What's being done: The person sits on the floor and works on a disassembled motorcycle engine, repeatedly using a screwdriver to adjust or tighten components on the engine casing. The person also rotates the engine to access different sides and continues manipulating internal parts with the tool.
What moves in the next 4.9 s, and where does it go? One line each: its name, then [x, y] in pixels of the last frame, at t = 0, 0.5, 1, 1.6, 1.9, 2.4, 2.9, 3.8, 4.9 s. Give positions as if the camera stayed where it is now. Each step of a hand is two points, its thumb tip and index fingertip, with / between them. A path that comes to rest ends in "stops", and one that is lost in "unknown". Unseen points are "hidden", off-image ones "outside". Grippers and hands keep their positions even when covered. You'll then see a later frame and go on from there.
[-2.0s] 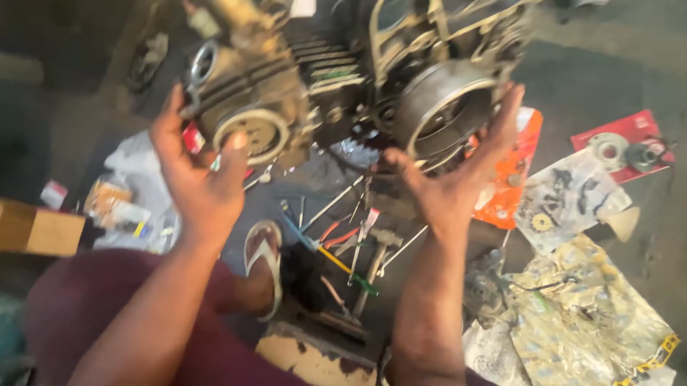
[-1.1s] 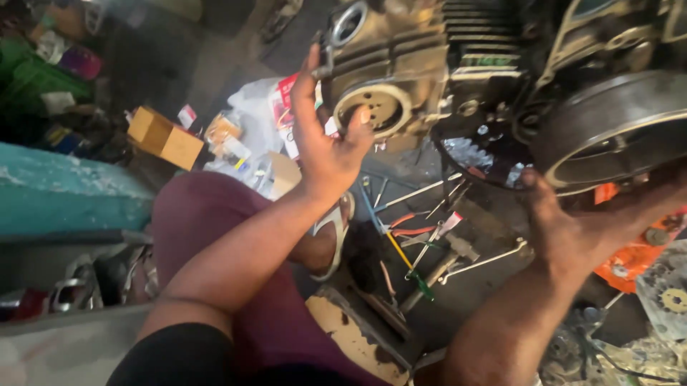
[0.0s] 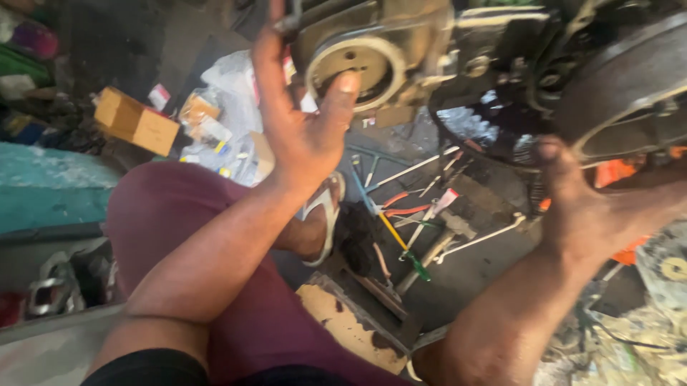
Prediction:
round steel flywheel rotor: [639, 102] [577, 125] [584, 123] [631, 117] stops
cam sprocket with bolt holes: [354, 73] [336, 105] [336, 103] [381, 79] [381, 82] [380, 82] [379, 80] [380, 75] [377, 105]
left hand: [345, 86]/[284, 32] [340, 108]/[278, 52] [342, 110]/[278, 50] [367, 89]/[306, 18] [363, 92]/[305, 26] [366, 84]/[309, 24] [363, 80]/[310, 19] [363, 83]/[310, 21] [360, 111]/[308, 45]
right hand: [545, 163]/outside [501, 173]/outside [507, 174]/outside [407, 147]/[414, 111] [388, 133]/[389, 91] [385, 131]/[385, 97] [381, 131]/[379, 95] [383, 127]/[390, 84] [383, 146]/[387, 99]

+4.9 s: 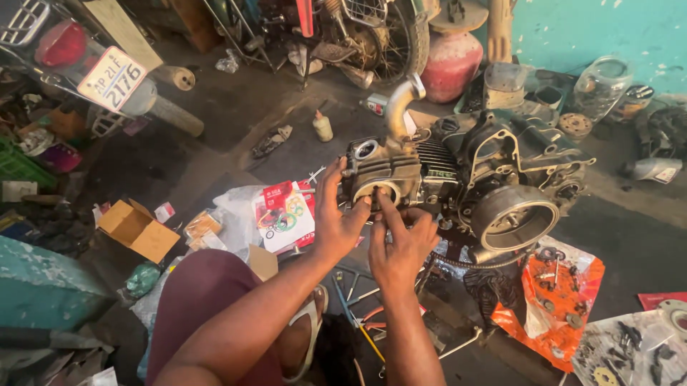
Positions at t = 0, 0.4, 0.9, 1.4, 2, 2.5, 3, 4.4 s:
cam sprocket with bolt holes: [376, 196] [375, 197] [374, 195] [377, 190] [372, 187] hidden hidden [367, 182]
right hand: [378, 220]/[382, 193] [374, 222]/[378, 195] [372, 223]/[374, 193] [373, 218]/[377, 195] [371, 213]/[374, 190] [360, 279]/[356, 274] [379, 333]/[376, 321] [382, 228]/[387, 212]

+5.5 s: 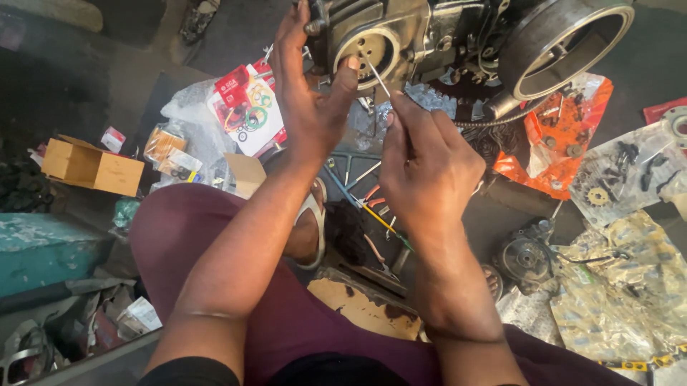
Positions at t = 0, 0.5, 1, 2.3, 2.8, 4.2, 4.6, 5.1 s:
green-handled screwdriver: [392, 99] [396, 95] [394, 91] [407, 86] [403, 85] hidden hidden hidden
round steel flywheel rotor: [566, 49] [566, 49] [566, 49] [566, 49] [566, 49] [559, 77] [557, 65] [559, 53]
cam sprocket with bolt holes: [365, 54] [361, 53] [359, 52] [362, 47] [357, 47] [326, 96] [326, 91] [324, 89]
left hand: [355, 66]/[305, 17] [351, 67]/[297, 16] [355, 65]/[297, 15] [357, 59]/[302, 16] [350, 58]/[296, 16] [329, 100]/[261, 45] [327, 97]/[261, 43] [326, 93]/[260, 42]
right hand: [398, 118]/[401, 97] [403, 110]/[404, 90] [399, 107]/[399, 90] [412, 107]/[415, 81] [404, 108]/[407, 84] [484, 135]/[662, 43] [496, 124]/[644, 25] [491, 119]/[642, 23]

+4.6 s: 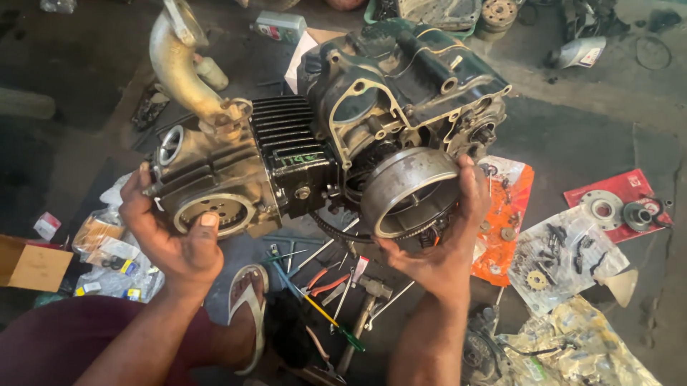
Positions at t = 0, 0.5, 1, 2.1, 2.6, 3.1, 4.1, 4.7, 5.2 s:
green-handled screwdriver: hidden hidden hidden hidden hidden hidden hidden [307, 266] [291, 253]
round steel flywheel rotor: [412, 193] [400, 189] [398, 188] [395, 191] hidden hidden [331, 321] stops
cam sprocket with bolt holes: [214, 214] [214, 211] [211, 203] [218, 183] hidden hidden [259, 199] [268, 202] [270, 204]
left hand: [211, 222]/[151, 177] [213, 217]/[153, 174] [211, 212]/[144, 165] [225, 199]/[160, 163] unknown
right hand: [375, 238]/[469, 167] [372, 233]/[466, 167] [374, 238]/[471, 170] [408, 218]/[443, 200] [304, 298]/[306, 288] [290, 300]/[299, 282] [310, 314]/[315, 307] [307, 274]/[310, 249] [286, 261]/[298, 241]

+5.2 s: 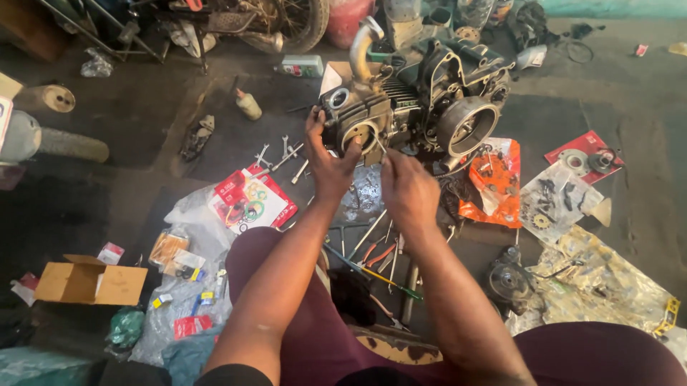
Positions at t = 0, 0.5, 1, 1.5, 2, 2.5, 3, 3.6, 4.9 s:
green-handled screwdriver: [386, 157] [385, 150] [377, 153] [372, 154] [371, 152] [362, 155] [372, 154] [370, 151] [372, 148]
cam sprocket with bolt holes: [360, 138] [354, 138] [349, 135] stops
left hand: [359, 140]/[322, 115] [354, 141]/[317, 114] [350, 139]/[313, 115] [350, 140]/[312, 115] [348, 139]/[310, 114] [347, 136]/[310, 112] [342, 135]/[304, 110] [347, 138]/[305, 110] [346, 140]/[305, 110]
right hand: [385, 160]/[388, 150] [386, 153]/[387, 147] [377, 162]/[380, 153] [372, 161]/[375, 149] [373, 156]/[374, 148] [362, 161]/[365, 151] [371, 157]/[373, 148] [372, 155]/[372, 148] [372, 151]/[374, 143]

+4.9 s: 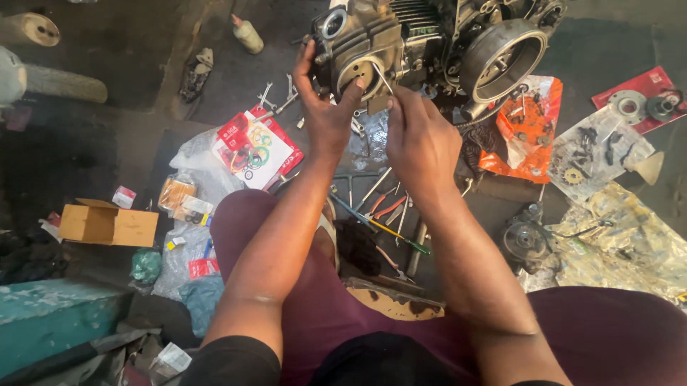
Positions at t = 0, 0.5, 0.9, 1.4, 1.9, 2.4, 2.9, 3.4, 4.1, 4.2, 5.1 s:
green-handled screwdriver: [394, 96] [395, 101] [397, 104] [384, 107] [380, 111] [394, 108] [397, 109] [387, 108] [411, 97] [408, 99] [395, 101]
right hand: [394, 101]/[397, 90] [396, 108]/[397, 97] [397, 112]/[398, 99] [384, 117]/[387, 100] [386, 125]/[385, 108] [398, 119]/[399, 102] [397, 119]/[400, 102] [390, 123]/[392, 105] [418, 112]/[416, 95] [414, 111]/[414, 95] [399, 111]/[400, 98]

